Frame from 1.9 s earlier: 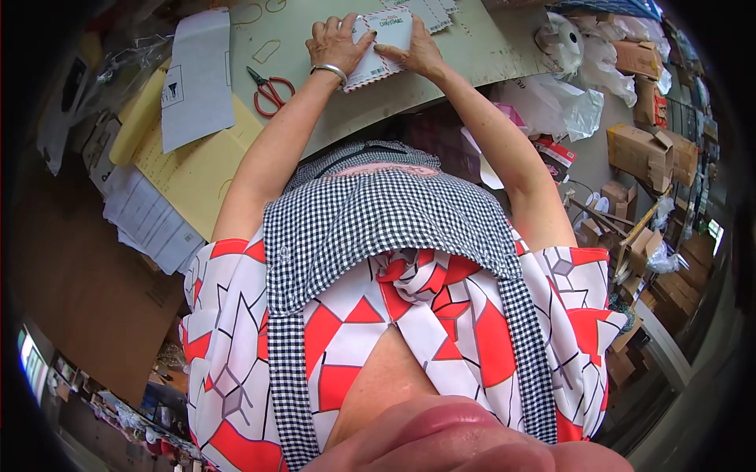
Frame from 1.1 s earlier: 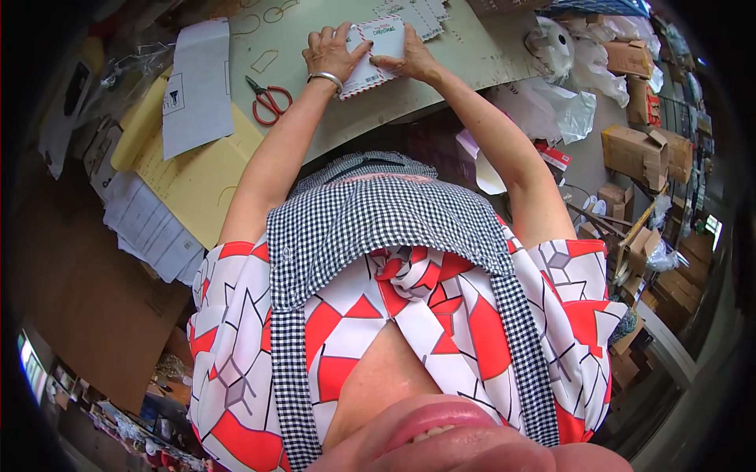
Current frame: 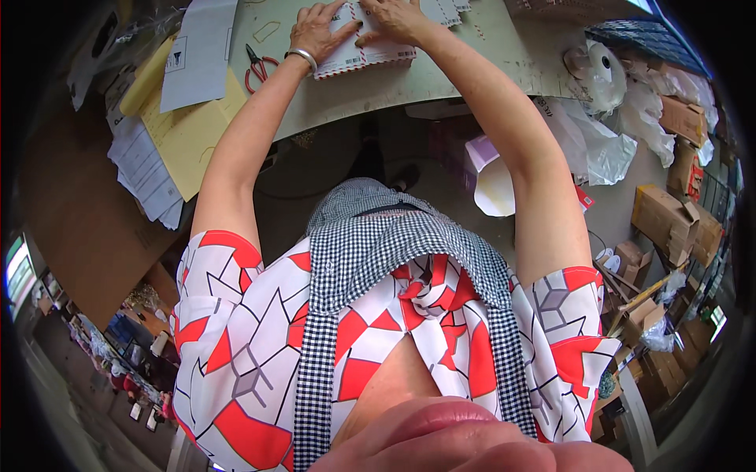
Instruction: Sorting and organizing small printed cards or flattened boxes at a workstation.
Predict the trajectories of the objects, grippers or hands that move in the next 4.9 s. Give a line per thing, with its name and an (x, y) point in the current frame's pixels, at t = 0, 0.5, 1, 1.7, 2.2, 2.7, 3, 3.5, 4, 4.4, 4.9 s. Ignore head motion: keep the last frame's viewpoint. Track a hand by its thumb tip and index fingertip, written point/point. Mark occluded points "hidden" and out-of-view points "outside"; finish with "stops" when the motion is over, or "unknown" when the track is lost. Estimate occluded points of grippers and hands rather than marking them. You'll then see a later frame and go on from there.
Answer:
left hand: (345, 28)/(328, 7) outside unknown
right hand: (351, 47)/outside outside unknown

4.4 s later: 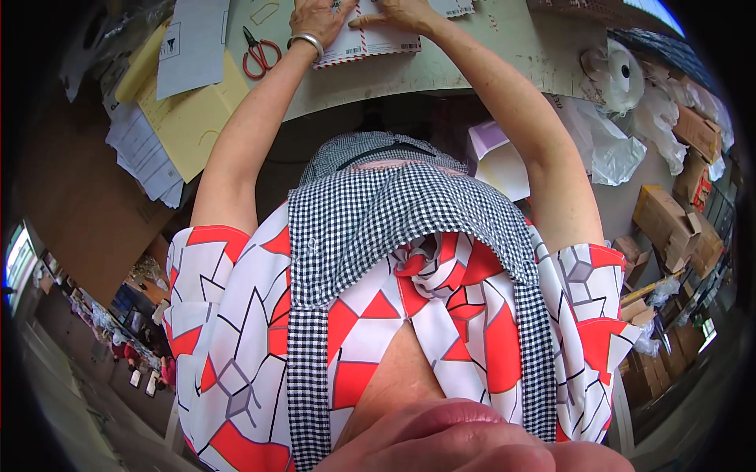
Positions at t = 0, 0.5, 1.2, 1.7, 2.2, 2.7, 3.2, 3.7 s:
stack of Christmas cards with striped edges: (390, 27) (390, 27) (390, 27) (402, 20) (399, 81) (407, 158) (275, 140) (185, 126)
left hand: (351, 2)/outside (347, 6)/outside (357, 4)/outside outside (389, 119)/(384, 103) (388, 173)/(391, 149) (244, 163)/(264, 117) (156, 165)/(176, 122)
right hand: (355, 25)/outside (352, 30)/outside (360, 22)/outside (370, 19)/outside (375, 69)/(385, 52) (421, 141)/(413, 126) (261, 132)/(301, 45) outside

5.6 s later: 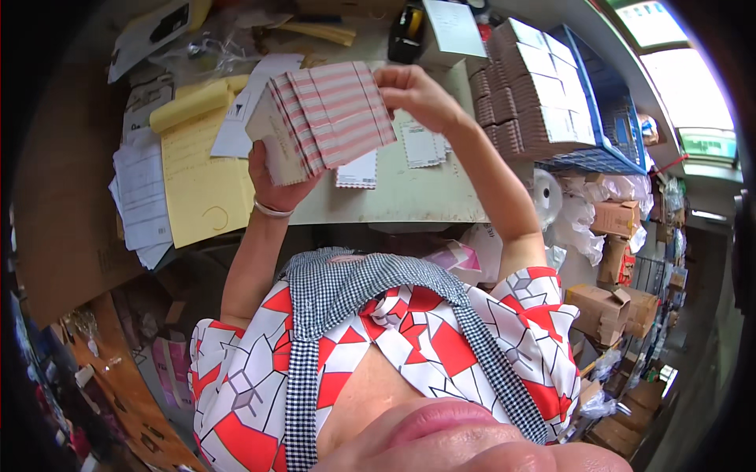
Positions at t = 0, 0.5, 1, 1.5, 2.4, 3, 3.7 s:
stack of Christmas cards with striped edges: (321, 120) (489, 259) (518, 267) (532, 269) (525, 237) (538, 201) (577, 66)
tan rubber band: (337, 119) (510, 263) (515, 263) (526, 268) (520, 243) (535, 207) hidden
left hand: (249, 142)/(299, 107) (452, 253)/(480, 227) (506, 272)/(511, 250) (530, 275)/(521, 249) (533, 231)/(522, 227) (543, 192)/(536, 191) (488, 133)/(481, 127)
right hand: (369, 98)/(364, 99) (592, 248)/(581, 222) (527, 342)/(536, 302) (537, 283)/(530, 259) (538, 237)/(526, 227) (554, 200)/(537, 194) (598, 60)/(584, 55)

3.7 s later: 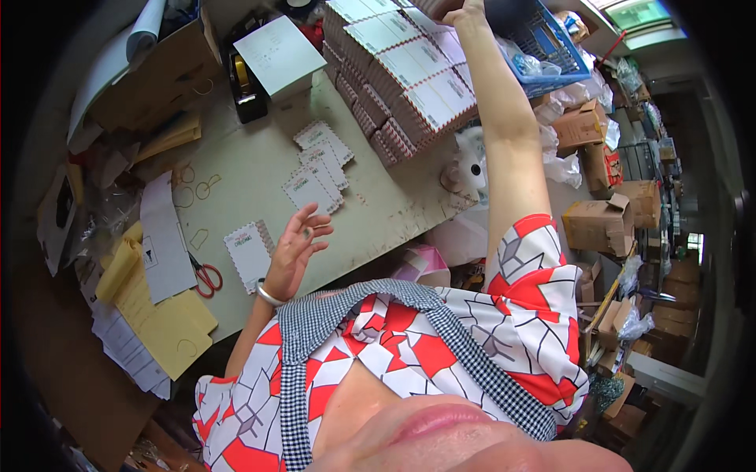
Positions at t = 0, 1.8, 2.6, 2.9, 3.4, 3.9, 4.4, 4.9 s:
left hand: (308, 232)/(315, 205) (382, 245)/(382, 236) (417, 264)/(428, 244) (416, 261)/(427, 242) (405, 255)/(417, 237) stops
right hand: outside (584, 130)/(573, 120) (428, 303)/(425, 300) (407, 288)/(407, 289) unknown

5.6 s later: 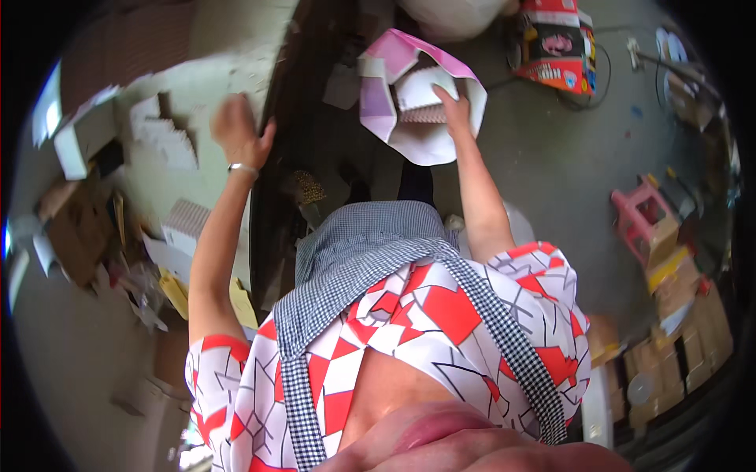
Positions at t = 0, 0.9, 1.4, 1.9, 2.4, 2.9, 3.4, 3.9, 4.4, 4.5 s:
stack of Christmas cards with striped edges: (425, 94) (186, 289) (169, 268) (169, 247) (180, 224) (171, 222) (158, 237) (179, 218) (142, 231) (154, 217)
left hand: (270, 120)/(241, 94) (186, 310)/(190, 278) (181, 283)/(184, 259) (180, 260)/(140, 253) (179, 231)/(149, 216) (181, 229)/(148, 211) (165, 252)/(118, 236) (177, 248)/(139, 223) (158, 253)/(118, 232) (172, 238)/(132, 212)
right hand: (434, 87)/(442, 83) (158, 295)/(156, 245) (165, 281)/(132, 247) (194, 247)/(148, 229) (161, 219)/(167, 181) (182, 239)/(148, 212) (182, 244)/(146, 218) (190, 222)/(168, 198) (163, 236)/(121, 217) (171, 224)/(132, 209)

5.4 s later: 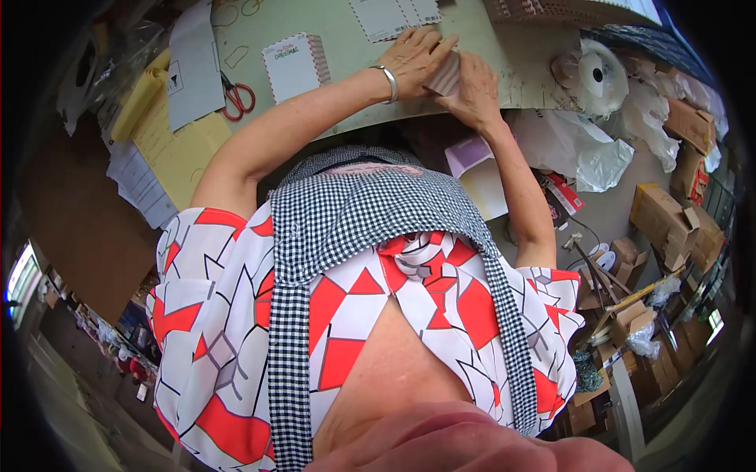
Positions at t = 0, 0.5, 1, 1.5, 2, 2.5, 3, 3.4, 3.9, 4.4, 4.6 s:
stack of Christmas cards with striped edges: (295, 67) (296, 73) (284, 78) (281, 74) (277, 77) (263, 87) stops
stack of Christmas cards with striped edges: (443, 73) (331, 56) (262, 68) (275, 61) (279, 69) (265, 91) stops
small bunch of loose Christmas cards: (387, 15) (387, 15) (387, 15) (387, 15) (387, 15) (376, 16) (393, 2) (324, 63) (305, 68) (287, 75) (287, 75)
left hand: (427, 89)/(452, 41) (283, 65)/(242, 63) (278, 70)/(276, 65) (279, 67)/(278, 62) (278, 69)/(276, 63) (277, 69)/(275, 64) (274, 73)/(272, 66) (277, 75)/(275, 67) (278, 72)/(276, 65) (275, 76)/(271, 69) (280, 71)/(277, 63)
right hand: (439, 93)/(458, 56) (364, 57)/(356, 58) (325, 61)/(332, 61) (326, 64)/(334, 59) (327, 56)/(346, 55) (367, 9)/outside (389, 22)/(400, 6) (340, 57)/(352, 33) (326, 65)/(344, 32) outside outside

